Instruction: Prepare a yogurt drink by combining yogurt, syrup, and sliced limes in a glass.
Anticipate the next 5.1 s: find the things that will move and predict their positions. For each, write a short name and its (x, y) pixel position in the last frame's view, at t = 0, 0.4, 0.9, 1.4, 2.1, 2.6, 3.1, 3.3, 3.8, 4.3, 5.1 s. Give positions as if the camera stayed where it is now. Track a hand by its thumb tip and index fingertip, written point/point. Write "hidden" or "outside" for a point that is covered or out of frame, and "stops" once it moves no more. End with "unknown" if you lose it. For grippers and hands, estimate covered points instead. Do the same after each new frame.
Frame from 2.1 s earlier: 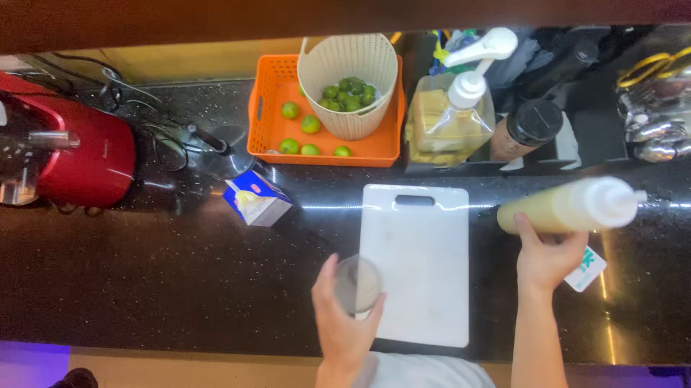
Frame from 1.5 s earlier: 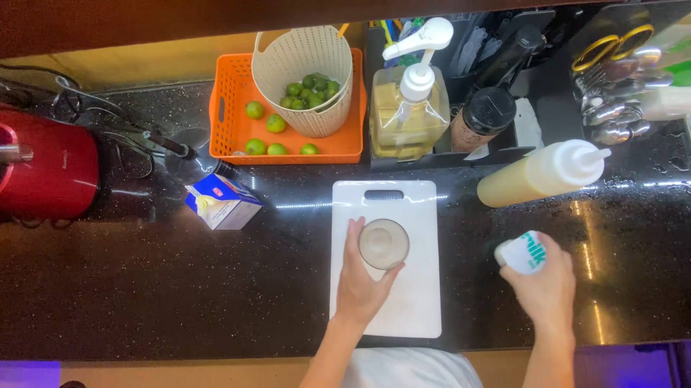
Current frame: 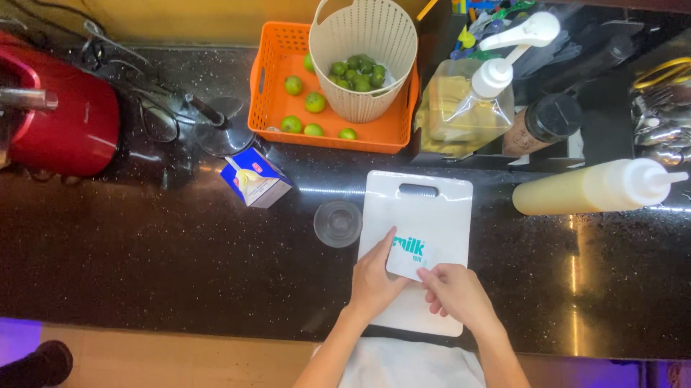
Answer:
white yogurt cup: (410, 257) (412, 264) (409, 273) (405, 270) (408, 274) (415, 269) (411, 261) (409, 258) (407, 240) (411, 240) (413, 241)
foil yogurt lid: (410, 254) (413, 262) (409, 271) (406, 270) (410, 273) (423, 279) (437, 286) (437, 272) (440, 238) (449, 239) (452, 245)
left hand: (413, 276)/(392, 228) (415, 284)/(402, 245) (413, 291)/(406, 250) (409, 291)/(405, 248) (406, 280)/(403, 251) (405, 278)/(403, 250) (412, 275)/(400, 245) (418, 275)/(397, 241) (426, 253)/(388, 216) (428, 255)/(394, 220) (431, 253)/(398, 223)
right hand: (420, 272)/(426, 291) (415, 258)/(417, 237) (410, 251)/(410, 246) (407, 253)/(409, 243) (412, 262)/(414, 253) (429, 294)/(430, 284) (452, 309)/(450, 306) (454, 288)/(452, 287) (465, 248)/(458, 246) (477, 248)/(463, 242) (478, 241)/(474, 243)

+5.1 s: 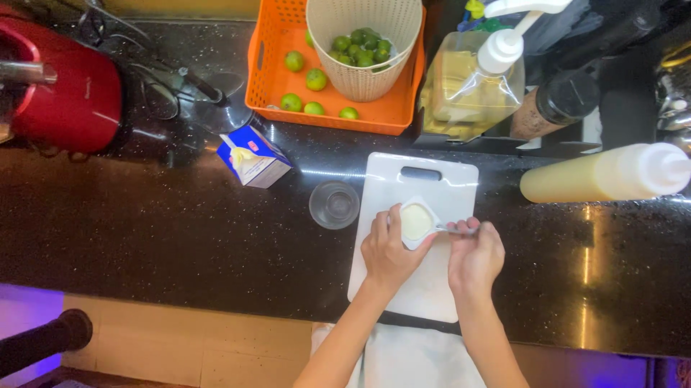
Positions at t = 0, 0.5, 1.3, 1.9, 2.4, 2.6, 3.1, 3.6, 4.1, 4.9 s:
white yogurt cup: (416, 223) (412, 221) (413, 221) (419, 223) (464, 231) (535, 238) (626, 236) (625, 232) (616, 243) (327, 224)
foil yogurt lid: (458, 228) (469, 192) (454, 206) (447, 206) stops
small metal spoon: hidden hidden hidden hidden hidden hidden hidden (690, 103) outside (411, 309)
left hand: (435, 235)/(401, 204) (432, 234)/(396, 199) (428, 237)/(396, 207) (436, 242)/(403, 206) (478, 257)/(450, 209) (545, 267)/(520, 202) (630, 270)/(610, 192) (625, 264)/(610, 189) (615, 274)/(598, 198) (348, 247)/(309, 206)
right hand: (485, 225)/(480, 227) (494, 204)/(488, 196) (476, 227)/(476, 223) (478, 231)/(471, 206) outside outside (678, 119)/outside (664, 104)/(689, 94) outside (419, 322)/(411, 312)

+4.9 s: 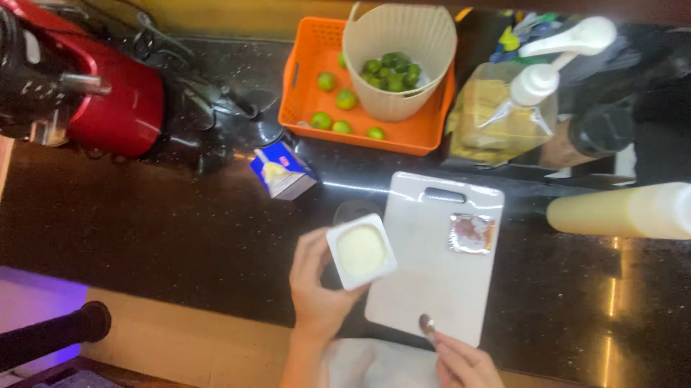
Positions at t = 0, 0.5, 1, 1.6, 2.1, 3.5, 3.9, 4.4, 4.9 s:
white yogurt cup: (361, 251) (340, 229) (335, 233) (340, 234) (336, 232) (337, 231) (338, 231) (333, 230) (330, 229)
small metal spoon: (434, 337) (412, 245) (377, 245) (385, 245) (383, 246) (380, 247) (377, 246) (382, 247) (385, 248)
left hand: (379, 275)/(344, 233) (349, 250)/(330, 213) (339, 254)/(334, 213) (344, 257)/(346, 214) (343, 254)/(346, 214) (339, 254)/(346, 213) (338, 253)/(347, 214) (335, 251)/(343, 214) (329, 245)/(336, 212)
right hand: (442, 352)/(433, 340) (423, 264)/(420, 252) (388, 253)/(380, 245) (392, 253)/(386, 242) (385, 252)/(377, 241) (379, 251)/(374, 242) (382, 253)/(376, 242) (389, 252)/(385, 244) (391, 253)/(388, 244)

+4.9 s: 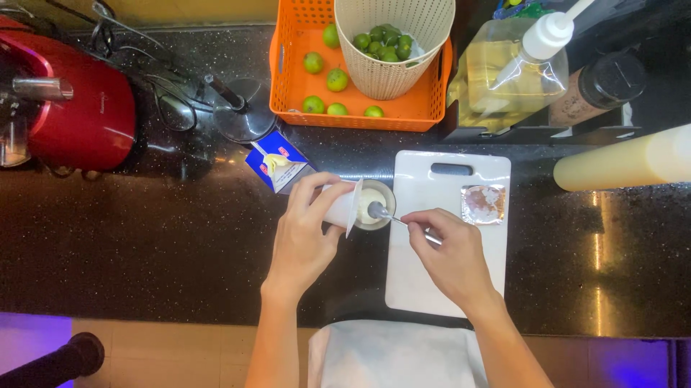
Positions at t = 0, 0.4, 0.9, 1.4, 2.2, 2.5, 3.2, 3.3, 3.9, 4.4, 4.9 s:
white yogurt cup: (344, 207) (349, 206) (347, 200) (348, 205) (408, 241) (452, 252) (461, 245) (461, 245) (461, 245) (461, 245) (451, 251)
foil yogurt lid: (483, 204) (483, 204) (483, 204) (483, 204) (483, 204) (483, 204) (483, 204) (478, 200) (472, 183) (432, 255) (408, 257)
small metal spoon: (403, 222) (400, 226) (408, 227) (409, 224) (451, 241) (483, 265) (502, 253) (501, 254) (512, 253) (489, 240) (461, 234)
left hand: (343, 225)/(350, 186) (348, 224)/(355, 188) (347, 219)/(339, 184) (351, 224)/(328, 190) (415, 264)/(381, 226) (462, 275)/(415, 220) (451, 196)/(454, 185) (455, 191)/(457, 173) (449, 192)/(445, 177) (410, 260)/(398, 243) (387, 261)/(366, 238)
right hand: (410, 227)/(406, 217) (410, 230)/(404, 222) (415, 232)/(411, 222) (419, 232)/(412, 221) (489, 245)/(469, 245) (512, 262)/(497, 269) (537, 257)/(515, 262) (535, 256)/(514, 260) (548, 257)/(524, 261) (505, 259)/(493, 247) (469, 247)/(468, 247)

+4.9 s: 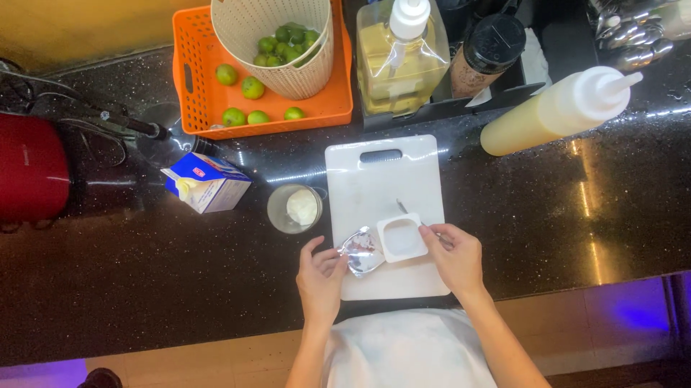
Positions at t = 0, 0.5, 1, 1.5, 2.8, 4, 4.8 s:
white yogurt cup: (403, 238) (436, 235) (532, 218) (522, 213) (515, 233) stops
foil yogurt lid: (362, 251) (399, 244) (503, 215) (502, 203) (489, 215) stops
small metal spoon: (415, 219) (446, 207) (581, 199) (574, 189) (401, 207) (351, 220) (351, 220)
squeeze bottle of pale yellow liquid: (554, 111) (554, 111) (554, 111) (554, 111) (554, 111) (554, 111) (541, 121)
left hand: (345, 258)/(323, 239) (387, 237)/(371, 218) (497, 207)/(487, 188) (487, 200)/(484, 180) (359, 245)/(365, 241) (334, 241)/(308, 236) (326, 220)/(275, 205)
right hand: (422, 230)/(425, 231) (459, 229)/(453, 234) (556, 223)/(547, 229) (544, 215)/(536, 222) (406, 223)/(409, 218) (448, 235)/(450, 207) (491, 135)/(570, 114)

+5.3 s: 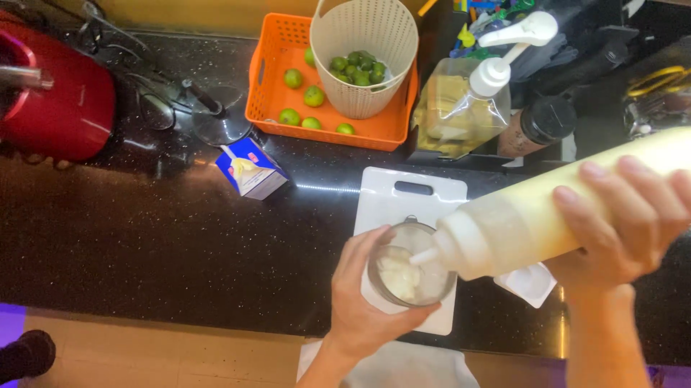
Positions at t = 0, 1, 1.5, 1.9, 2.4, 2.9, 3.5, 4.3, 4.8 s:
clear drinking glass: (410, 266) (419, 279) (434, 274) (429, 254) (419, 256) (411, 264) (403, 269) (410, 277) (412, 279)
squeeze bottle of pale yellow liquid: (561, 210) (582, 211) (595, 211) (595, 206) (595, 201) (588, 207) (577, 209) (570, 212) (558, 208)
left hand: (430, 299)/(385, 228) (444, 322)/(402, 237) (451, 316)/(415, 228) (449, 293)/(412, 210) (435, 293)/(405, 217) (422, 299)/(400, 227) (415, 304)/(393, 234) (419, 310)/(401, 238) (419, 312)/(403, 237)

